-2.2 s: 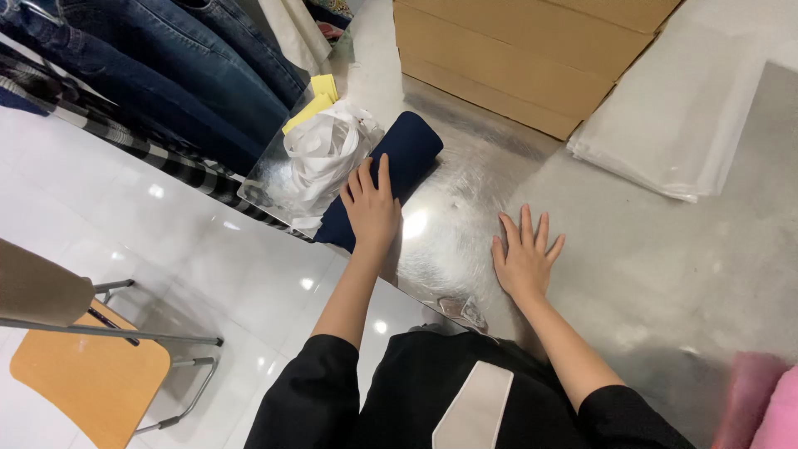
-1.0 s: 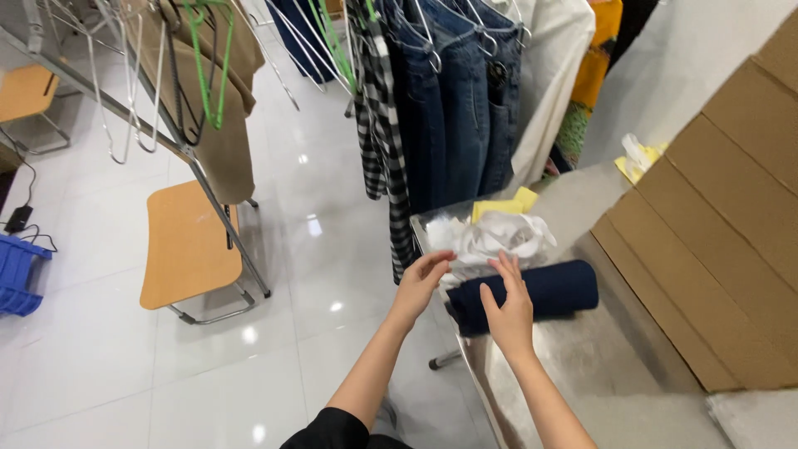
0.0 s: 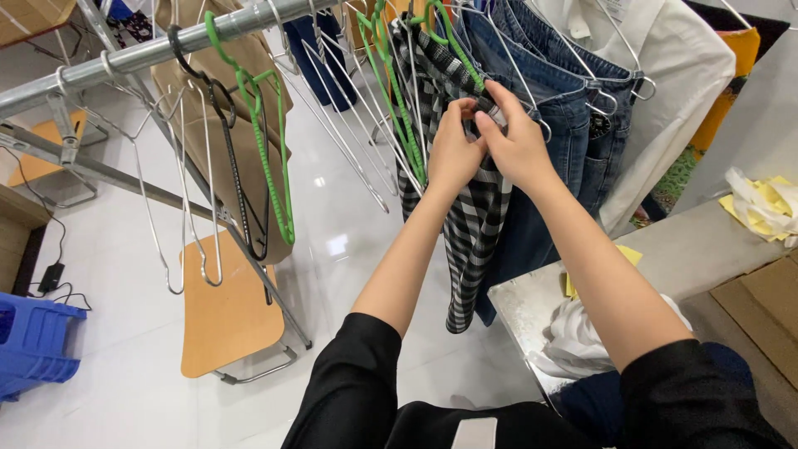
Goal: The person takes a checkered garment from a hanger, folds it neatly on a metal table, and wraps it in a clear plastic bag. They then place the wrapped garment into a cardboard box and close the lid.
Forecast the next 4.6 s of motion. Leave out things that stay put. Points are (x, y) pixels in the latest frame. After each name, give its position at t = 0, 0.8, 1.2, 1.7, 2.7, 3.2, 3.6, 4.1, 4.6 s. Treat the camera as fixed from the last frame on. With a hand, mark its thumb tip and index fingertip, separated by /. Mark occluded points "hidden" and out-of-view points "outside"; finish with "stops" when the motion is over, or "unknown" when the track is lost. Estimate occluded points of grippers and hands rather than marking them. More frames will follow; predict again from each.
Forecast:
black and white checkered shorts: (464, 187) (435, 210) (424, 210) (426, 271) (487, 354) outside outside outside outside
green plastic hanger: (456, 52) (433, 82) (468, 89) (468, 96) hidden hidden hidden hidden hidden
left hand: (487, 128)/(475, 105) (439, 174)/(433, 179) (429, 180)/(420, 186) (413, 188)/(412, 199) (440, 372)/(446, 328) outside outside outside outside
right hand: (482, 114)/(488, 81) (432, 118)/(425, 110) (497, 61)/(465, 74) (529, 94)/(489, 74) (523, 342)/(524, 329) outside outside outside unknown

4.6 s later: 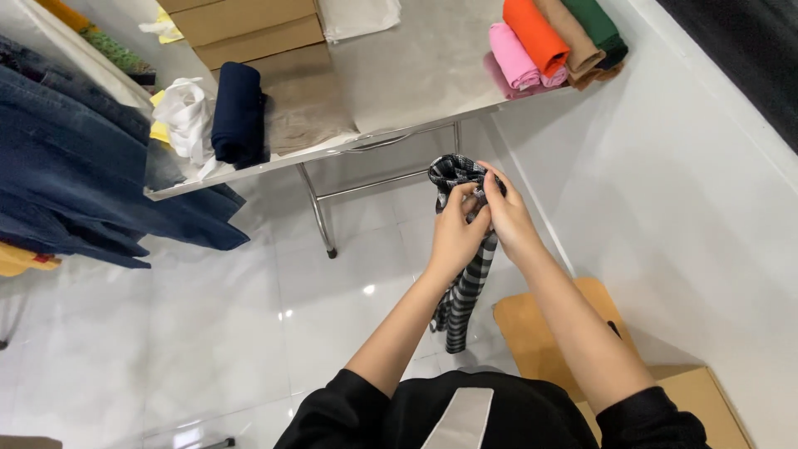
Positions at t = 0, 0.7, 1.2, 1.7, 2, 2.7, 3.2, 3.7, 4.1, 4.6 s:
black and white checkered shorts: (466, 256) (500, 228) (488, 258) (496, 235) (527, 206) (548, 190) (525, 159) (471, 78) (451, 19) (446, 20)
left hand: (489, 209)/(478, 188) (483, 224)/(471, 173) (506, 204)/(496, 181) (436, 253)/(433, 255) (453, 263)/(453, 249) (436, 221)/(438, 215) (423, 207)/(418, 202) (389, 151)/(389, 153) (368, 81)/(361, 89) (398, 56)/(370, 60)
right hand: (486, 172)/(475, 163) (524, 190)/(509, 180) (519, 196)/(513, 184) (541, 174)/(530, 161) (589, 146)/(581, 138) (619, 98)/(621, 87) (559, 61)/(564, 53) outside outside outside

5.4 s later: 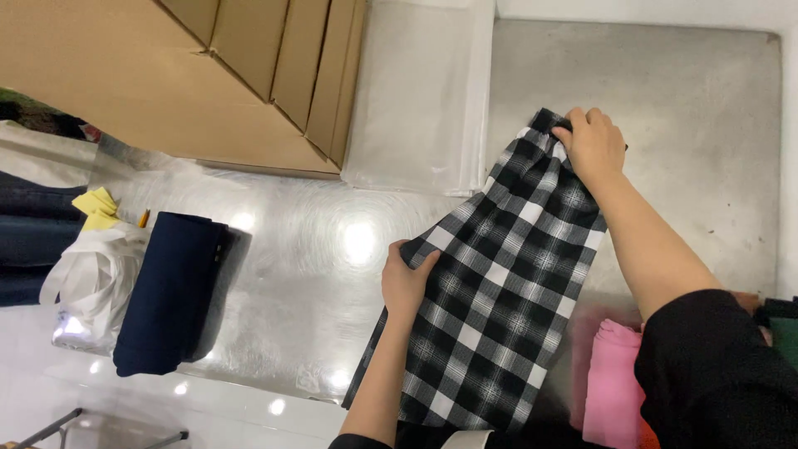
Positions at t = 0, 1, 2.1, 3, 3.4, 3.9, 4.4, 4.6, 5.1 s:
black and white checkered shorts: (499, 281) (497, 295) (496, 321) (487, 345) (485, 342) (471, 349) (465, 347) (461, 357) (455, 367)
left hand: (441, 252)/(408, 245) (452, 291)/(457, 274) (458, 300)/(467, 274) (465, 291)/(483, 241) (471, 265)/(456, 242) (462, 271)/(447, 245) (433, 277)/(445, 242) (421, 286)/(441, 256) (404, 301)/(421, 292)
right hand: (555, 128)/(571, 122) (538, 174)/(553, 153) (533, 221)/(551, 196) (539, 255)/(544, 229) (526, 269)/(529, 254) (522, 300)/(528, 262) (527, 301)/(528, 280) (521, 318)/(519, 301) (501, 327)/(514, 286)

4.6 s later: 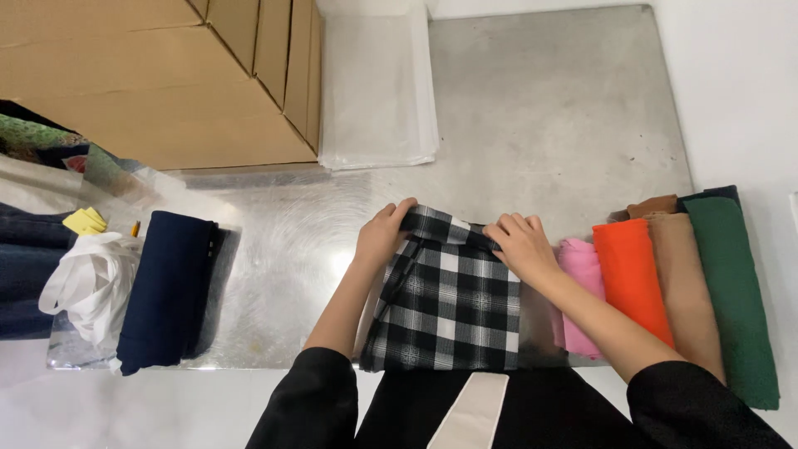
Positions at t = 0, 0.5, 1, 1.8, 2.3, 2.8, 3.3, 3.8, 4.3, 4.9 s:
black and white checkered shorts: (449, 293) (444, 300) (452, 297) (449, 302) (450, 302) (449, 311) (443, 318) (441, 329) (444, 338) (444, 317)
left hand: (404, 236)/(416, 204) (390, 249)/(403, 236) (421, 252)/(417, 207) (406, 257)/(414, 230) (403, 258)/(412, 238) (406, 280)/(407, 271) (389, 279)/(387, 296) (405, 306)/(382, 296) (391, 334)/(379, 332) (382, 268)/(372, 260)
right hand: (495, 252)/(489, 234) (478, 259)/(483, 224) (496, 254)/(500, 231) (498, 281)/(507, 213) (534, 254)/(524, 206) (455, 272)/(463, 242) (469, 287)/(449, 263) (462, 329)/(448, 307) (460, 313)/(444, 282) (467, 265)/(442, 252)

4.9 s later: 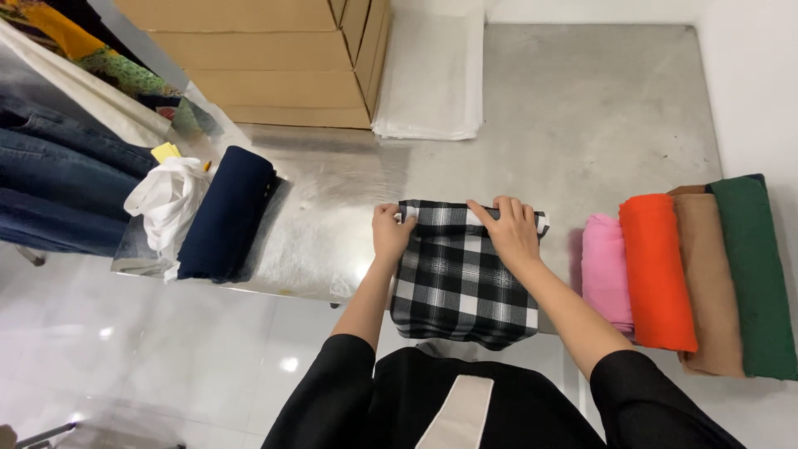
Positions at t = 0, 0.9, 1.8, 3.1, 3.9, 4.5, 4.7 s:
black and white checkered shorts: (465, 268) (461, 269) (466, 275) (465, 242) (461, 241) (405, 243) (324, 229)
left hand: (414, 220)/(405, 213) (428, 233)/(440, 215) (434, 222)/(441, 209) (439, 254)/(432, 241) (444, 259)/(442, 224) (397, 267)/(404, 242) (325, 250)/(323, 224)
right hand: (493, 220)/(472, 200) (500, 236)/(505, 208) (497, 245)/(493, 228) (477, 246)/(474, 224) (490, 281)/(478, 258) (452, 281)/(453, 254) (437, 280)/(438, 259)

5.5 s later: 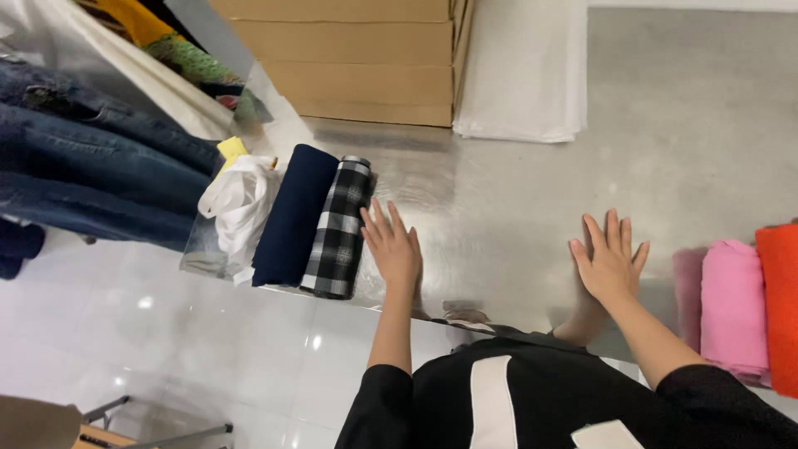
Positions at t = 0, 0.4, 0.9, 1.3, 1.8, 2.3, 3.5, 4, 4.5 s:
clear plastic bag: (524, 69) (524, 69) (524, 69) (524, 69) (524, 69) (524, 69) (520, 70) (532, 199) (539, 198)
left hand: (412, 228)/(389, 202) (468, 206)/(457, 182) (466, 202)/(457, 179) (466, 202)/(457, 180) (475, 204)/(469, 177) (474, 204)/(466, 178) (474, 203)/(469, 178) (466, 188)/(456, 188) (485, 209)/(478, 213)
right hand: (573, 241)/(585, 219) (571, 235)/(588, 213) (570, 235)/(587, 212) (568, 234)/(586, 212) (571, 231)/(585, 207) (556, 163)/(563, 146) (556, 121)/(563, 114) (614, 209)/(603, 204) (492, 231)/(495, 209)

